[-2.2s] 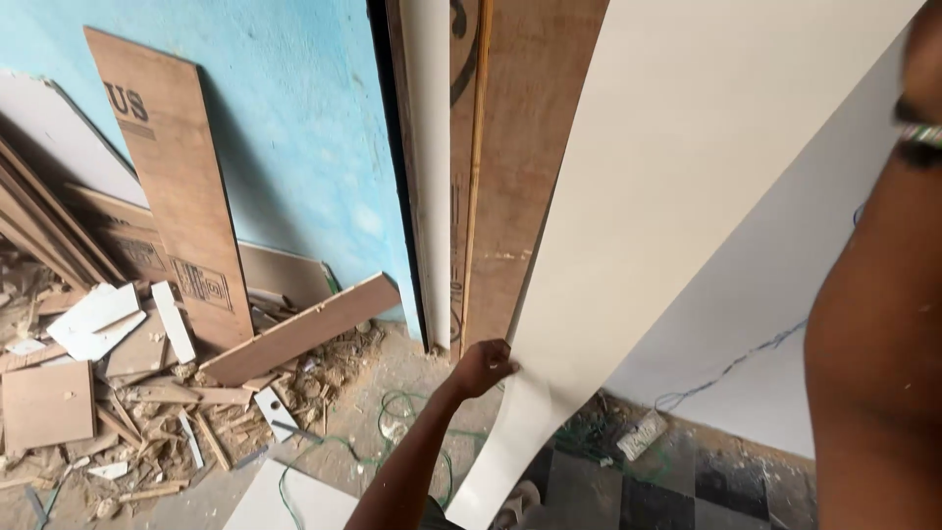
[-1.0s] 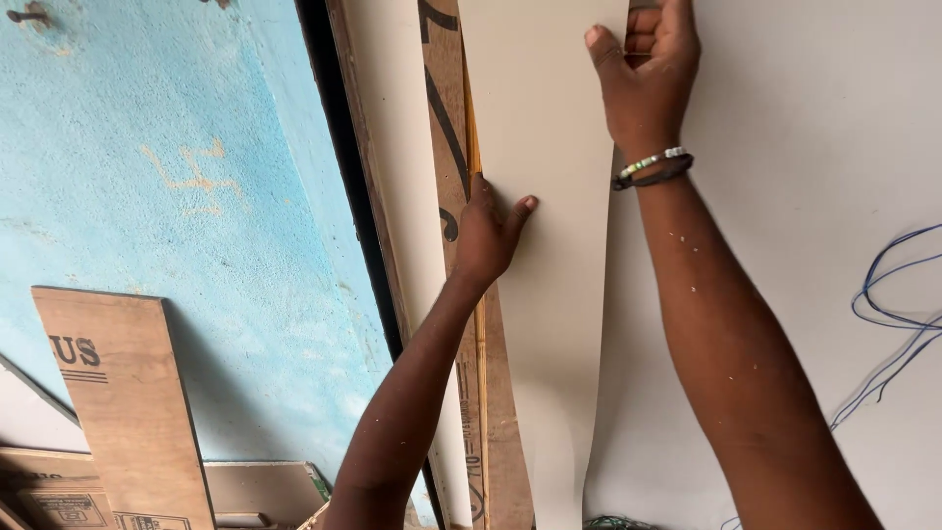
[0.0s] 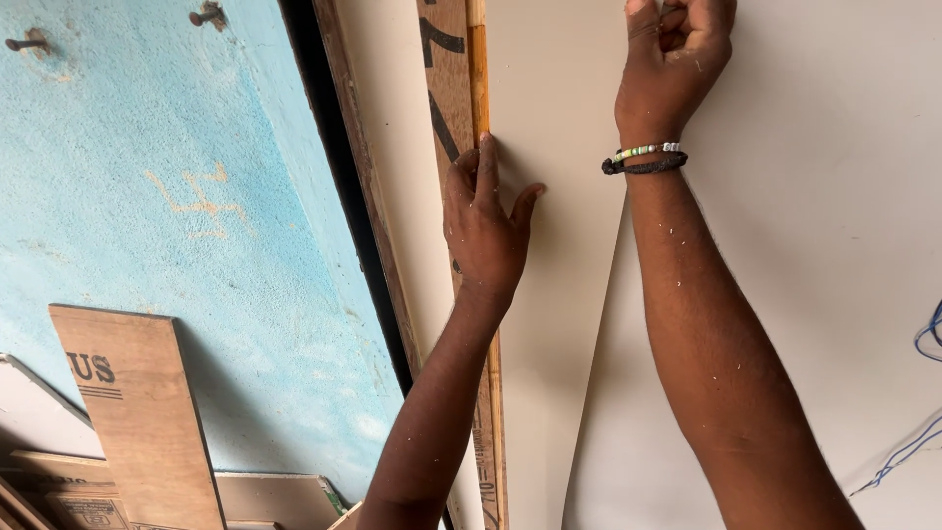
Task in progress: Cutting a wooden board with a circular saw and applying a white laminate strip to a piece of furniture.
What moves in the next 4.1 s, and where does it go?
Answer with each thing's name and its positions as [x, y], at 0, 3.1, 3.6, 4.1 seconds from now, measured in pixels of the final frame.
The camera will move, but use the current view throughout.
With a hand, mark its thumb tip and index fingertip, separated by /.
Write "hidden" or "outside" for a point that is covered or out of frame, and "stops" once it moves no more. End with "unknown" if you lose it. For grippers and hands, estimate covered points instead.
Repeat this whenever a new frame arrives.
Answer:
long white laminate strip: [567, 236] [554, 267] [555, 298] [569, 261]
left hand: [541, 190]/[483, 132] [607, 157]/[573, 90] [588, 147]/[569, 87] [634, 158]/[551, 63]

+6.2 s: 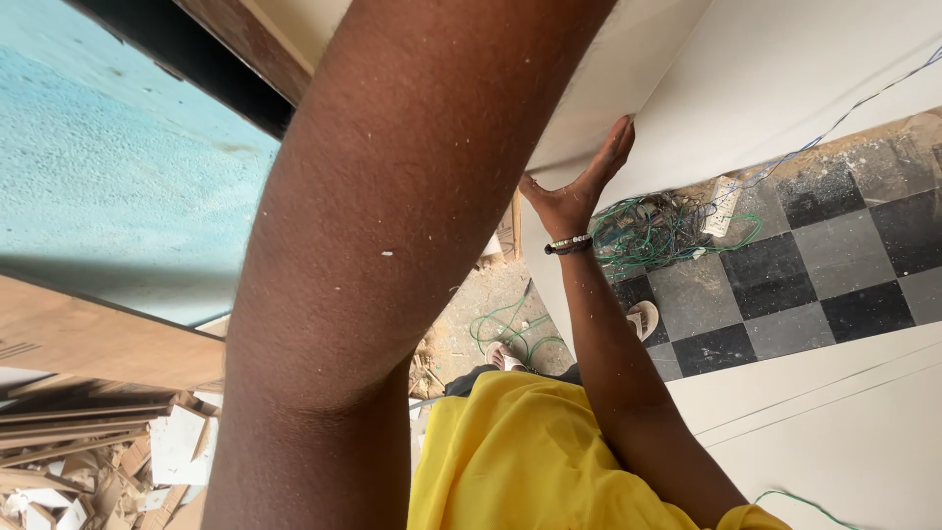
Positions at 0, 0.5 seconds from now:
long white laminate strip: [603, 88] outside

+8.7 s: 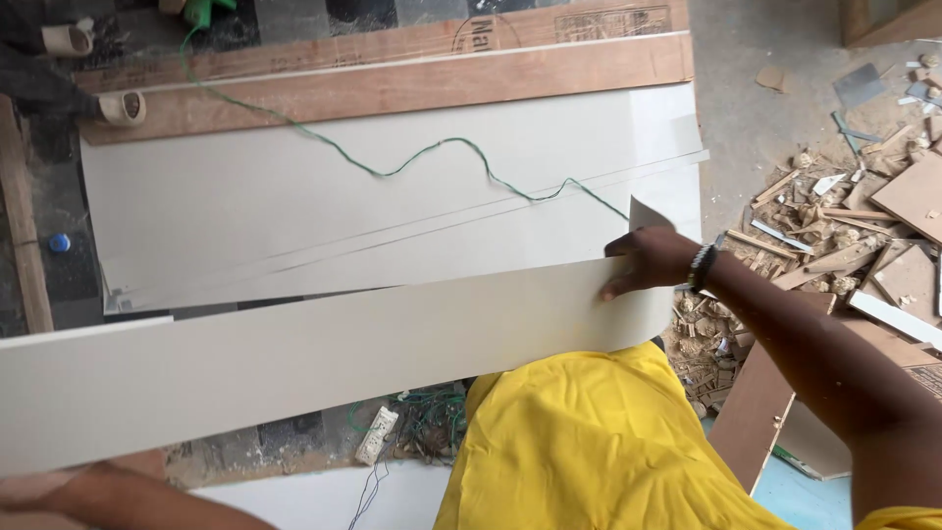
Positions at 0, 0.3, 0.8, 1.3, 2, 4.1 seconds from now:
long white laminate strip: [309, 361] [430, 327] [487, 306] [557, 301] [579, 283] [344, 287]
left hand: outside [262, 362]/[275, 361] [488, 331]/[498, 320] [476, 310]/[484, 300] [486, 346]/[477, 347] [728, 259]/[707, 257]
right hand: [607, 297]/[610, 263] [600, 302]/[602, 273] [494, 307]/[495, 289] [670, 284]/[671, 271] [628, 256]/[632, 254] [912, 293]/[916, 291]

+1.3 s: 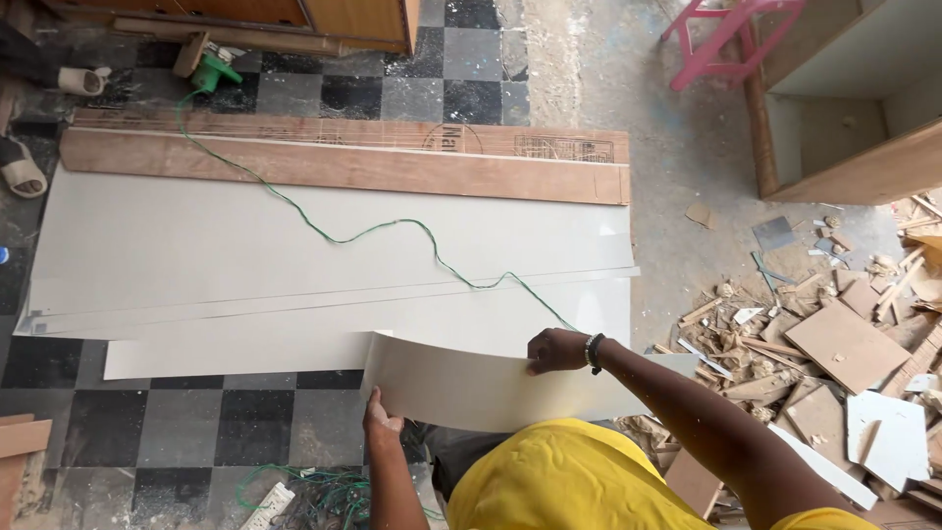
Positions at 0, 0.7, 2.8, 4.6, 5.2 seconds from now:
long white laminate strip: [442, 383] [475, 369] [286, 347] stops
left hand: [372, 383]/[385, 374] [374, 422]/[368, 422] [609, 365]/[595, 362] unknown
right hand: [532, 378]/[539, 367] [521, 350]/[527, 349] [789, 426]/[795, 425] [805, 111]/[799, 113] [675, 159]/[665, 162]

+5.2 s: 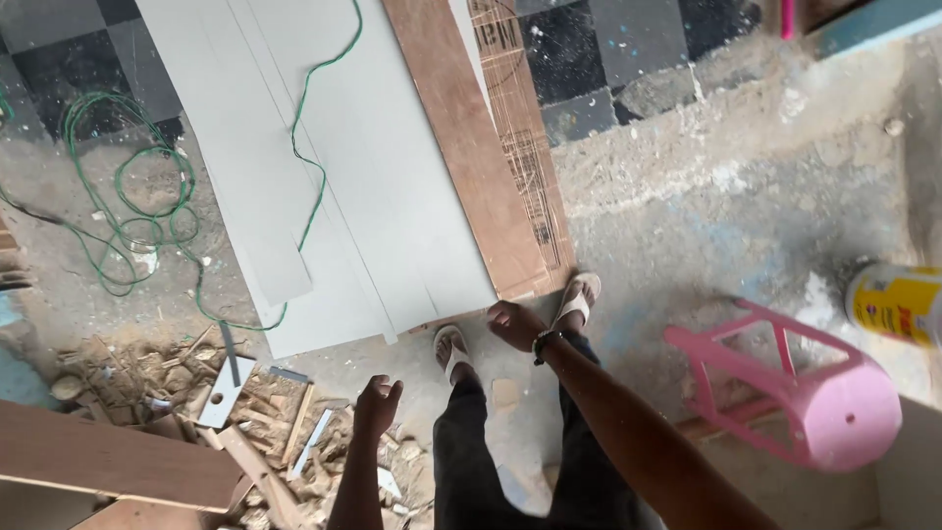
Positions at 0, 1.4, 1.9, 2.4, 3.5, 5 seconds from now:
green power cord: [297, 140] hidden hidden [444, 179] [478, 231] [525, 309]
left hand: [399, 376]/[385, 373] [501, 243]/[513, 232] unknown
right hand: [490, 319]/[492, 309] [512, 248]/[532, 222] [506, 261]/[538, 224] [503, 262]/[537, 225] [489, 235]/[485, 205] [560, 214]/[564, 210]

